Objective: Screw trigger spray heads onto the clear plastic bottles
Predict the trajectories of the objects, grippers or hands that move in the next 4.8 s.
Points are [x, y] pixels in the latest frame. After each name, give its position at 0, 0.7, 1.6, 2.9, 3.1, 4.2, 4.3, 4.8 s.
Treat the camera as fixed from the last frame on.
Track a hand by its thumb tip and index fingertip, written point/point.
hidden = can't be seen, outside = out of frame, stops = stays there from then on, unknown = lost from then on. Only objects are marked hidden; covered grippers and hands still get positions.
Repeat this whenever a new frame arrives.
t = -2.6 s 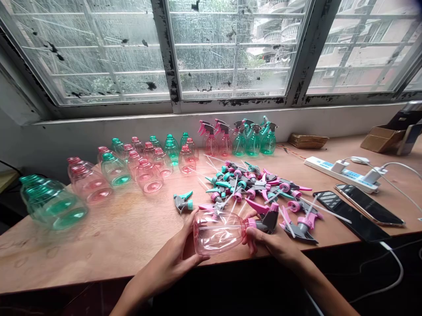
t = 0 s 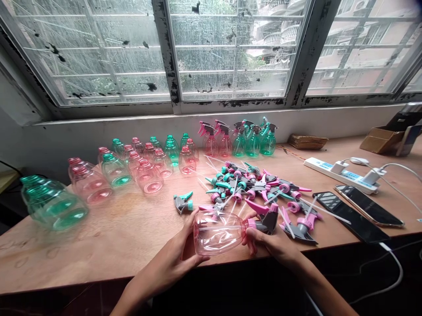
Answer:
right hand: [246, 228]/[245, 236] [245, 228]/[244, 244] [245, 229]/[245, 246] [246, 229]/[241, 225] [246, 230]/[241, 229] [247, 228]/[244, 226] stops

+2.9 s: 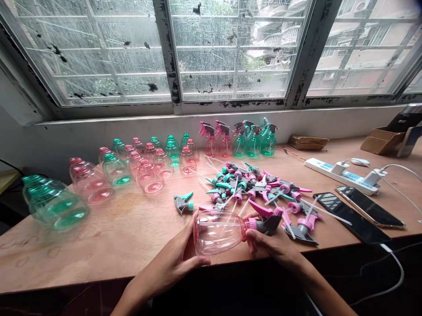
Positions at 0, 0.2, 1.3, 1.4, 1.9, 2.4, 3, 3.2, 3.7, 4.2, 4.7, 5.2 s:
right hand: [247, 229]/[241, 225] [246, 230]/[242, 230] [247, 228]/[244, 227] [246, 228]/[244, 227] [247, 228]/[245, 226] [247, 230]/[244, 226] [246, 228]/[244, 228] [247, 229]/[244, 232] [247, 229]/[246, 244] [247, 228]/[245, 240] [247, 228]/[244, 230] [247, 228]/[245, 239]

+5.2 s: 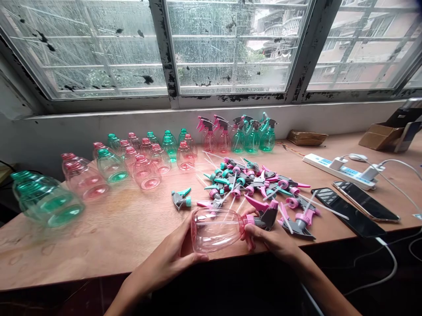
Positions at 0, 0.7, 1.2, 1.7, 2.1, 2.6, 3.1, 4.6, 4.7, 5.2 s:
left hand: [201, 253]/[199, 208] [199, 250]/[197, 207] [198, 250]/[197, 206] [199, 250]/[197, 206] [200, 250]/[198, 207] [199, 250]/[197, 206] [196, 246]/[193, 204] [201, 247]/[194, 204] stops
right hand: [244, 224]/[243, 235] [244, 224]/[242, 241] [244, 225]/[241, 239] [244, 228]/[244, 239] [243, 228]/[244, 235] [245, 225]/[242, 224] [244, 227]/[244, 235] [245, 226]/[244, 220] [245, 226]/[244, 220] [245, 227]/[243, 225]

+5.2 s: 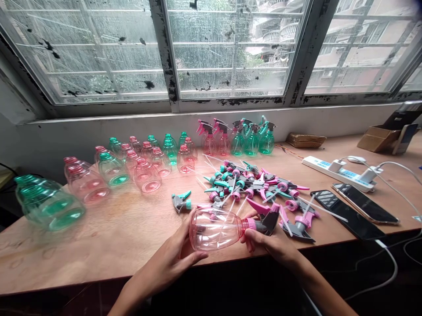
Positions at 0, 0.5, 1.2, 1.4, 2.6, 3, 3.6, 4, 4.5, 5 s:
right hand: [245, 230]/[244, 228] [245, 229]/[244, 230] [244, 230]/[243, 235] [245, 231]/[245, 237] [245, 230]/[243, 243] stops

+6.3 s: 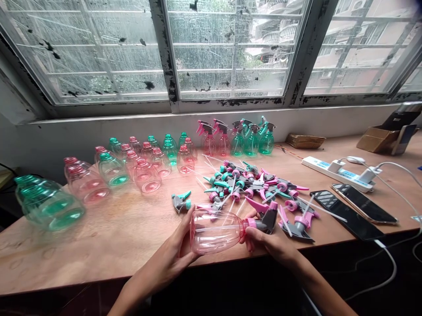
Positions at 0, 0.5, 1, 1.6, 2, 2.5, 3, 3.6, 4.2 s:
left hand: [197, 246]/[194, 208] [201, 253]/[199, 209] stops

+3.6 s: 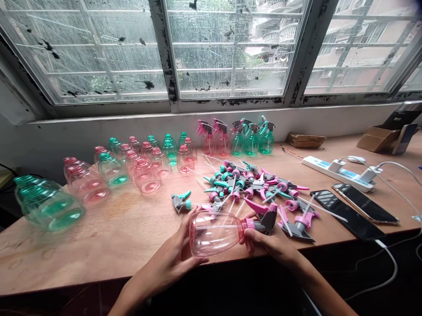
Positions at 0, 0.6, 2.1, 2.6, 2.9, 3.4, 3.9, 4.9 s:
right hand: [244, 229]/[242, 242] [243, 229]/[242, 241] [244, 230]/[246, 244] [244, 231]/[242, 245] [243, 230]/[243, 244] [243, 230]/[242, 228] [243, 231]/[243, 244] [243, 230]/[243, 227]

